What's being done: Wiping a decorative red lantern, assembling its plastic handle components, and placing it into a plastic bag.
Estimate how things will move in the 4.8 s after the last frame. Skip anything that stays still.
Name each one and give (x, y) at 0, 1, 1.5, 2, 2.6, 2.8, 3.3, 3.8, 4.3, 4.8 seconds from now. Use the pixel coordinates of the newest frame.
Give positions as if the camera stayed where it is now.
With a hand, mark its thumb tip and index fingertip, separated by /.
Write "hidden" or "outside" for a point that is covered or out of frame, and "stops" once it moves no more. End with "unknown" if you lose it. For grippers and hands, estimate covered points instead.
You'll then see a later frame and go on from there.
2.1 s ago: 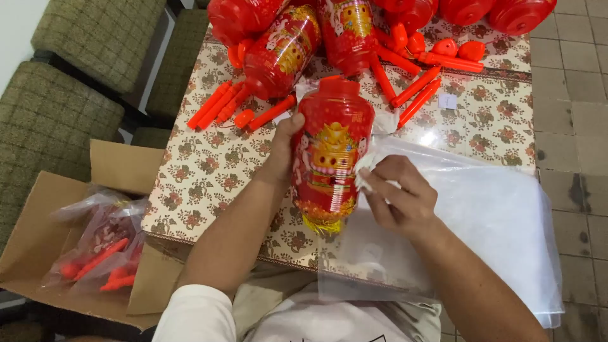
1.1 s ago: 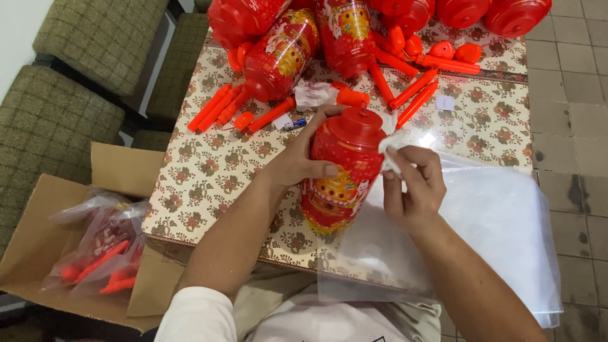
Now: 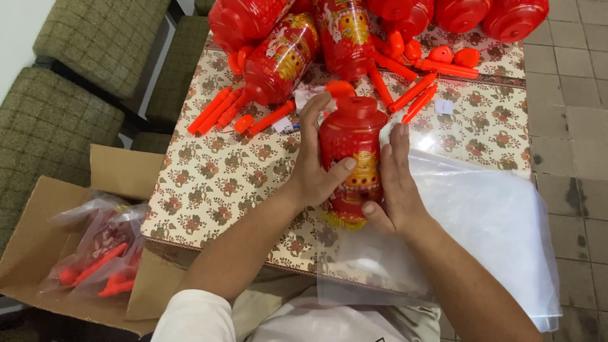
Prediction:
red decorated lantern with yellow tassel: (352, 160) (342, 155) (337, 169) (335, 155) (336, 163) (337, 163) (337, 164) (338, 172) (337, 170) (340, 164)
white wiping tissue: (393, 128) (370, 140) (365, 147) (344, 183) (353, 158) (346, 168) (345, 177) (366, 174) (361, 167) (352, 183)
left hand: (354, 159)/(328, 97) (326, 129)/(332, 98) (324, 133)/(338, 110) (320, 117)/(324, 98) (325, 127)/(334, 106) (320, 131)/(329, 112) (324, 128)/(333, 108) (342, 145)/(347, 120) (342, 144)/(346, 118) (343, 141)/(342, 111)
right hand: (365, 206)/(384, 142) (362, 230)/(353, 161) (371, 229)/(359, 167) (361, 228)/(342, 196) (369, 225)/(347, 177) (368, 230)/(342, 185) (366, 220)/(346, 190) (352, 195)/(352, 180) (357, 190)/(357, 171) (360, 186)/(358, 173)

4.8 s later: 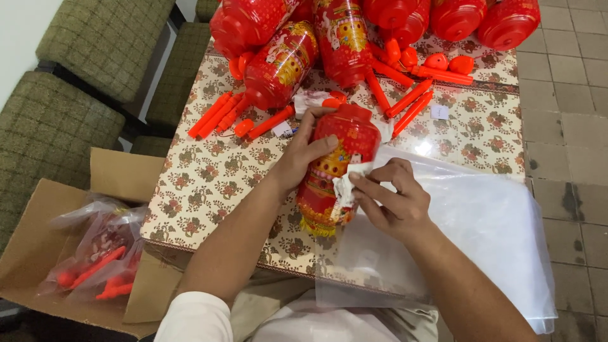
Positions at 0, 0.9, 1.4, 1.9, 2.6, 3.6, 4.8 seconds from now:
red decorated lantern with yellow tassel: (337, 167) (341, 184) (344, 180) (331, 155) (345, 172) (337, 196) (331, 196)
white wiping tissue: (350, 186) (380, 162) (394, 153) (350, 191) (379, 165) (366, 175) (368, 161)
left hand: (340, 144)/(340, 116) (362, 191)/(357, 132) (351, 182)/(353, 126) (307, 124)/(314, 95) (348, 175)/(347, 112) (353, 189)/(363, 142) (350, 168)/(359, 135)
right hand: (358, 189)/(355, 176) (385, 172)/(379, 153) (398, 164)/(392, 150) (360, 196)/(355, 191) (390, 172)/(385, 160) (378, 190)/(368, 168) (380, 167)/(374, 158)

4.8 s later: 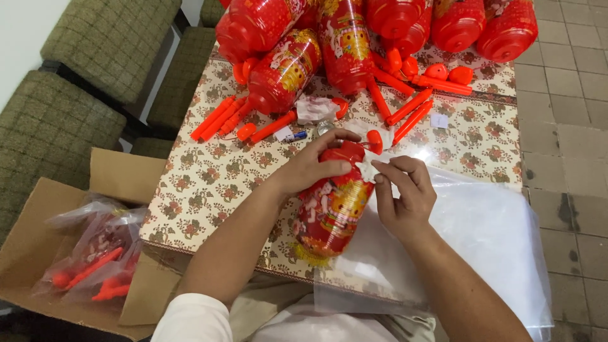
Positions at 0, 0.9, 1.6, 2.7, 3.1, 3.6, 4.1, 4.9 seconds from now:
red decorated lantern with yellow tassel: (334, 199) (332, 182) (334, 206) (337, 190) (336, 195) (337, 192) (336, 187) (338, 185)
white wiping tissue: (371, 166) (359, 182) (365, 172) (377, 158) (367, 161) (378, 157) (365, 176) (380, 160)
left hand: (354, 172)/(363, 140) (339, 144)/(349, 123) (361, 183)/(374, 151) (351, 154)/(354, 135) (360, 171)/(357, 138) (351, 160)/(355, 128) (343, 150)/(349, 123) (336, 148)/(351, 121)
right hand: (383, 172)/(377, 163) (363, 187)/(362, 181) (380, 178)/(367, 166) (380, 173)/(374, 163) (375, 169)/(369, 159) (382, 167)/(376, 161) (374, 182)/(367, 185) (388, 168)/(380, 165)

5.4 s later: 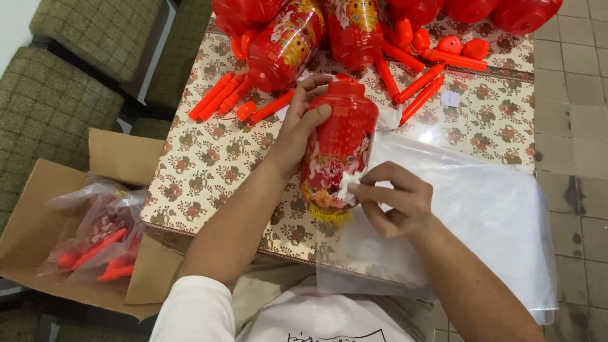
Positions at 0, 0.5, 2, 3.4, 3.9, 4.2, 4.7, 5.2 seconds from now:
red decorated lantern with yellow tassel: (339, 148) (340, 144) (323, 106) (324, 100) (328, 98) stops
white wiping tissue: (351, 185) (369, 156) (378, 157) (380, 155) (381, 155) (380, 156) (378, 158) (380, 161)
left hand: (331, 107)/(330, 79) (333, 105)/(331, 83) (306, 100)/(310, 75) (300, 113)/(313, 86) (315, 110)/(316, 77) (319, 115)/(304, 87) (315, 121)/(321, 90) (289, 104)/(328, 109)
right hand: (364, 188)/(353, 192) (378, 159)/(369, 159) (382, 157)/(376, 160) (378, 158)/(379, 157) (383, 157)/(381, 158) (385, 157)/(382, 158) (381, 160)/(379, 161) (375, 160)/(381, 156)

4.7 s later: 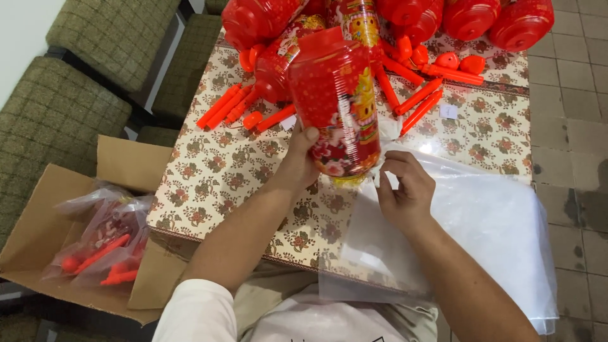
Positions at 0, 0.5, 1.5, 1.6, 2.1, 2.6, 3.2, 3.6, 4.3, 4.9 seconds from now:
red decorated lantern with yellow tassel: (335, 105) (336, 107) (344, 110) (344, 109) (349, 114) (346, 115) (356, 127) (355, 141) (358, 157) (353, 143)
white wiping tissue: (380, 166) (382, 169) (382, 162) (376, 162) (394, 149) (388, 151) (355, 181) (385, 148) (403, 148) (372, 173)
left hand: (319, 130)/(325, 101) (297, 113)/(333, 119) (344, 125)/(319, 92) (348, 122)/(315, 90) (348, 139)/(338, 94) (320, 118)/(334, 94) (327, 126)/(332, 88) (338, 129)/(338, 89) (366, 176)/(368, 101) (341, 137)/(346, 87)
right hand: (383, 169)/(381, 169) (377, 168)/(383, 165) (388, 166)/(386, 158) (381, 170)/(379, 163) (401, 156)/(396, 146) (389, 167)/(389, 147) (342, 205)/(343, 176) (388, 173)/(387, 140) (409, 158)/(409, 141) (381, 179)/(379, 173)

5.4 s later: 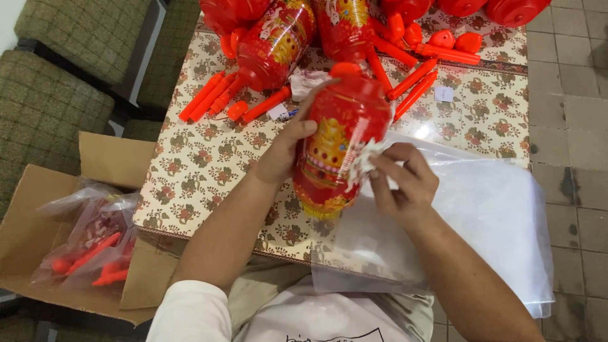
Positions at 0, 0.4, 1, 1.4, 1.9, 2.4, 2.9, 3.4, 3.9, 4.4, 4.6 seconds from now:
red decorated lantern with yellow tassel: (340, 143) (337, 141) (337, 145) (329, 142) (336, 164) (336, 154) (327, 153) (309, 162) (302, 167) (287, 160) (256, 166)
white wiping tissue: (366, 161) (350, 176) (351, 169) (344, 187) (394, 144) (363, 162) (353, 181) (381, 119) stops
red plastic lantern handle stick: hidden hidden hidden hidden hidden hidden hidden hidden hidden (342, 173) (349, 161)
left hand: (321, 119)/(339, 75) (326, 122)/(331, 80) (332, 122)/(335, 80) (311, 113)/(319, 82) (330, 141)/(344, 103) (330, 136)/(341, 90) (305, 114)/(327, 98) (280, 125)/(307, 95) (282, 152)/(334, 112) (262, 153)/(312, 98) (245, 168)/(287, 110)
right hand: (379, 166)/(374, 156) (360, 182)/(354, 180) (367, 179)/(359, 175) (360, 186)/(345, 186) (400, 153)/(399, 131) (374, 170)/(369, 158) (362, 182)/(355, 175) (406, 141)/(394, 134) (334, 178)/(337, 137) (354, 169)/(348, 166) (366, 156)/(364, 152)

